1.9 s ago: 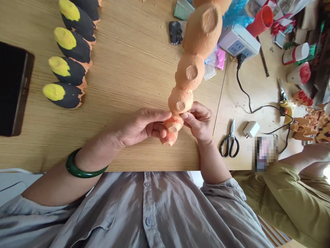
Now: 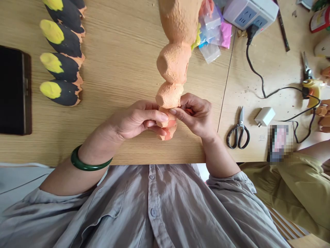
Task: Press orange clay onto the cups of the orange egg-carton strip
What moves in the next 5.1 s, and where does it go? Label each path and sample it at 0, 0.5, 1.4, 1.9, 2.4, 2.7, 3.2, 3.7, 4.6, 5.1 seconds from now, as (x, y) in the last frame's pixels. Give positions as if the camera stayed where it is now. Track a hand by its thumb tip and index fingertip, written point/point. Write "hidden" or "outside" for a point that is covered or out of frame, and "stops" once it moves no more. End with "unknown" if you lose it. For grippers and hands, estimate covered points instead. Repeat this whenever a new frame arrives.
orange egg-carton strip: (173, 70) (176, 72) (177, 70) (178, 69) (174, 66) (171, 65) (179, 63) (170, 69) (174, 69) (178, 66)
left hand: (173, 121)/(152, 121) (175, 117)/(164, 121) (184, 122)/(170, 121) (177, 113)/(170, 119) (174, 111)/(169, 116) (172, 111)/(167, 117) (173, 112)/(174, 104) (179, 115)/(169, 124) (179, 118)/(174, 119) (182, 115)/(173, 115)
right hand: (160, 115)/(178, 114) (159, 109)/(178, 114) (164, 100)/(179, 109) (166, 100)/(179, 110) (163, 105)/(177, 108) (170, 108)/(178, 108) (178, 96)/(181, 103) (173, 96)/(178, 104) (186, 82)/(185, 102) (181, 85)/(190, 103)

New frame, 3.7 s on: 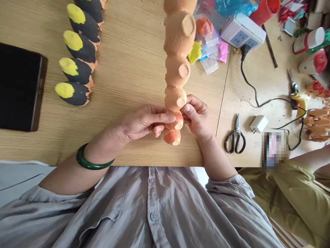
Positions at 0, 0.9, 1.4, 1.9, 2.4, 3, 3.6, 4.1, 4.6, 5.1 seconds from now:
orange egg-carton strip: (177, 78) (180, 78) (184, 76) (184, 78) (188, 80) (186, 80) (193, 82) (187, 88) (183, 89) (187, 86)
left hand: (184, 118)/(173, 126) (183, 121)/(177, 121) (187, 118)/(177, 119) (188, 121)/(183, 118) (186, 118)/(179, 119) (185, 124)/(181, 118) (185, 112)/(166, 119) (187, 118)/(168, 125) (192, 123)/(173, 125) (187, 121)/(171, 126)
right hand: (179, 101)/(181, 109) (189, 90)/(186, 108) (187, 91)/(192, 109) (192, 83)/(189, 107) (195, 84)/(192, 106) (191, 80)/(190, 106) (187, 99)/(186, 116) (172, 105)/(184, 119) (170, 102)/(182, 117) (171, 101)/(183, 115)

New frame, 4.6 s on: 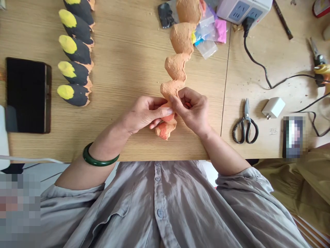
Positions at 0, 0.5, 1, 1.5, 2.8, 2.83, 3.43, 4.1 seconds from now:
orange egg-carton strip: (175, 74) (178, 70) (178, 68) (164, 41) (159, 49) (158, 49) (153, 49) (173, 48)
left hand: (187, 109)/(171, 116) (182, 108)/(168, 117) (188, 115)/(175, 114) (177, 97)/(168, 87) (172, 101)/(161, 106) (172, 102)/(161, 107) (175, 97)/(157, 110) (173, 94)/(163, 108)
right hand: (162, 90)/(179, 107) (164, 89)/(180, 104) (168, 85)/(180, 103) (175, 75)/(175, 88) (167, 94)/(176, 111) (166, 94)/(175, 112) (165, 95)/(176, 111) (165, 88)/(186, 109)

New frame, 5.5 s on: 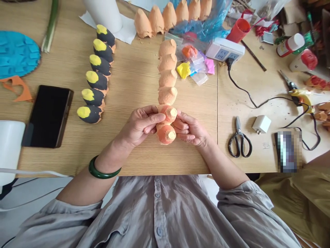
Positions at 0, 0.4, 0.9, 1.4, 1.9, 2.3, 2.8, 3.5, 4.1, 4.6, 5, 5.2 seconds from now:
small piece of orange clay: hidden hidden hidden hidden (184, 107) (183, 111) (180, 116) (178, 111) stops
left hand: (170, 115)/(161, 119) (171, 116)/(163, 118) (165, 102)/(158, 118) (157, 106)/(152, 116) (162, 104)/(168, 101) (180, 112)/(187, 113) (180, 115)/(178, 115) (178, 112)/(180, 114) stops
right hand: (171, 105)/(185, 123) (175, 107)/(187, 125) (168, 102)/(186, 121) (174, 109)/(176, 113) (182, 111)/(180, 92) (180, 117)/(179, 93) (179, 116)/(176, 95) (176, 110)/(178, 113) (177, 109)/(177, 114) (179, 109)/(178, 117) stops

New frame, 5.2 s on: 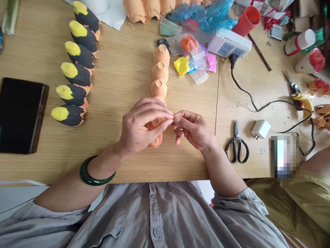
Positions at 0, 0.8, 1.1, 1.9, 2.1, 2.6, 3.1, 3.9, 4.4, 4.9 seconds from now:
small piece of orange clay: (173, 118) (181, 110) (182, 109) (183, 109) (182, 110) (180, 111) (177, 113) (172, 117) stops
left hand: (172, 117)/(175, 121) (164, 110)/(168, 110) (161, 106)/(166, 107) (166, 110)/(169, 112) (172, 118)/(175, 122) (173, 123)/(177, 129) (168, 113)/(174, 114) (169, 116)/(174, 118) unknown
right hand: (172, 116)/(173, 122) (184, 106)/(180, 108) (181, 104)/(179, 108) (181, 102)/(179, 107) (181, 103)/(178, 106) (181, 105)/(173, 109) (182, 102)/(179, 115) (168, 118)/(170, 119) (171, 109)/(173, 116) (171, 109)/(172, 116)

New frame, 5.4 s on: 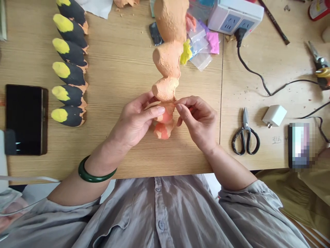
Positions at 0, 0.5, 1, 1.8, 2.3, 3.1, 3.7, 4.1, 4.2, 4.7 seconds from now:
orange egg-carton strip: (167, 70) (159, 69) (160, 71) (144, 71) (136, 69) (138, 73) (163, 83) (161, 82) (162, 81) (160, 78)
left hand: (168, 108)/(169, 98) (168, 113)/(166, 101) (168, 110)/(164, 103) (167, 107)/(161, 102) (162, 108)/(155, 101) (168, 106)/(162, 87) (174, 115)/(173, 99) (174, 118)/(174, 100) (172, 118)/(175, 101) (174, 116)/(170, 101)
right hand: (169, 99)/(175, 106) (169, 105)/(171, 110) (167, 108)/(169, 110) (166, 116)/(162, 115) (161, 107)/(165, 118) (165, 107)/(169, 121) (161, 107)/(175, 124) (159, 107)/(179, 124) (162, 104)/(180, 123) (160, 107)/(180, 123)

